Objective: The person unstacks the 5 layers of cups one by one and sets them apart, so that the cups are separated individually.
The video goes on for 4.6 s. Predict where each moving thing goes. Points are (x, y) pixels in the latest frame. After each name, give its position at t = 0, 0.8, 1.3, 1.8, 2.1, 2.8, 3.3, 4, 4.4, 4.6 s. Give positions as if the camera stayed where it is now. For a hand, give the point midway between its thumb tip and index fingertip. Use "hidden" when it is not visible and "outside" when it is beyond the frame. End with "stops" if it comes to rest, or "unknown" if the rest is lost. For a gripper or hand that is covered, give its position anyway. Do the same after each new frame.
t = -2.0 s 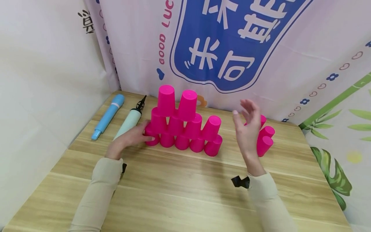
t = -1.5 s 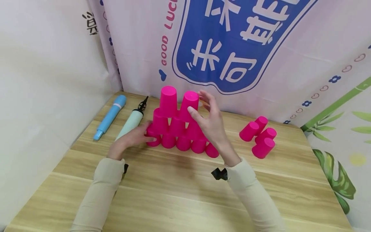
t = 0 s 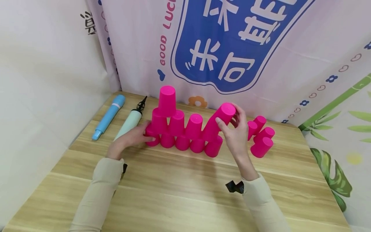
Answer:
pink plastic cup: (223, 116) (230, 119) (239, 119) (250, 125) (256, 127) (258, 128) stops
right hand: (219, 111) (227, 114) (238, 114) (248, 119) (253, 121) (255, 124) stops

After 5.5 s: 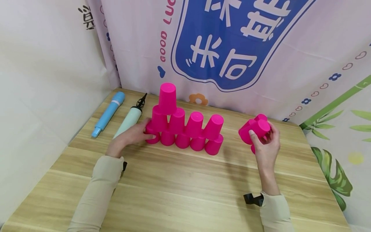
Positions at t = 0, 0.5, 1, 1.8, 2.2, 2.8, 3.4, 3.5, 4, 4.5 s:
pink plastic cup: (257, 131) (255, 132) (255, 132) (255, 133) (254, 136) (251, 141) (250, 143) (250, 143) (245, 144) (245, 144)
right hand: (253, 126) (252, 127) (252, 127) (253, 128) (252, 131) (249, 136) (248, 138) (250, 137) (242, 122) (192, 102)

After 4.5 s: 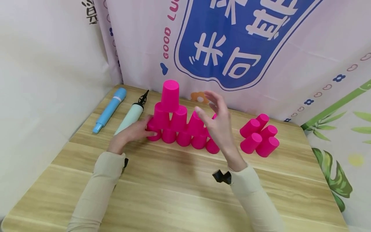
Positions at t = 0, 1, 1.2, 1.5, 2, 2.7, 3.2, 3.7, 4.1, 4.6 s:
pink plastic cup: (170, 96) (171, 95) (178, 97) (200, 105) (232, 110) (269, 124) (283, 127) (292, 129) (296, 132) (293, 137)
right hand: (196, 100) (165, 92) (172, 94) (192, 101) (227, 106) (263, 119) (278, 122) (287, 123) (293, 128) (292, 133)

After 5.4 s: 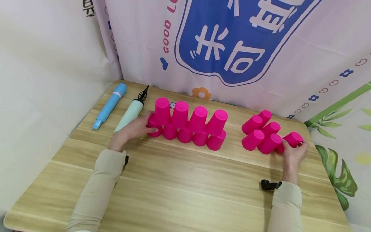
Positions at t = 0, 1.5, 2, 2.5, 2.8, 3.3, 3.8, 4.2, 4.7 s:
right hand: (287, 138) (267, 115) (242, 112) (228, 112) (226, 112) stops

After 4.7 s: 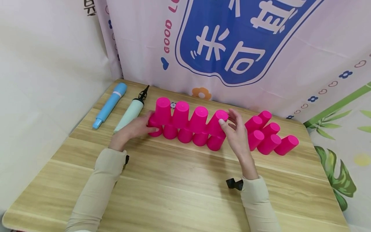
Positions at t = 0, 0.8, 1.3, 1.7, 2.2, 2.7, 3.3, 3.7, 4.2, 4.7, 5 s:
pink plastic cup: (217, 122) (232, 124) (267, 137) (267, 154) (261, 155) stops
pink plastic cup: (198, 119) (198, 119) (198, 119) (198, 119) (198, 119) (198, 119) (198, 119) (199, 119) (204, 120) (241, 128) (274, 139)
right hand: (220, 115) (231, 119) (266, 132) (266, 148) (260, 150) (263, 144) (218, 120) (194, 111) (199, 112) (240, 123) (275, 133)

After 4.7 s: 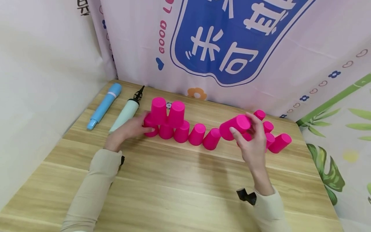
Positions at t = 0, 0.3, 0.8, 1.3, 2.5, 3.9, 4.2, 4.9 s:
pink plastic cup: (235, 127) (267, 137) (299, 156) (282, 159) (273, 156) stops
right hand: (234, 122) (267, 131) (301, 151) (282, 152) (271, 149) (247, 129) (199, 114) (174, 109)

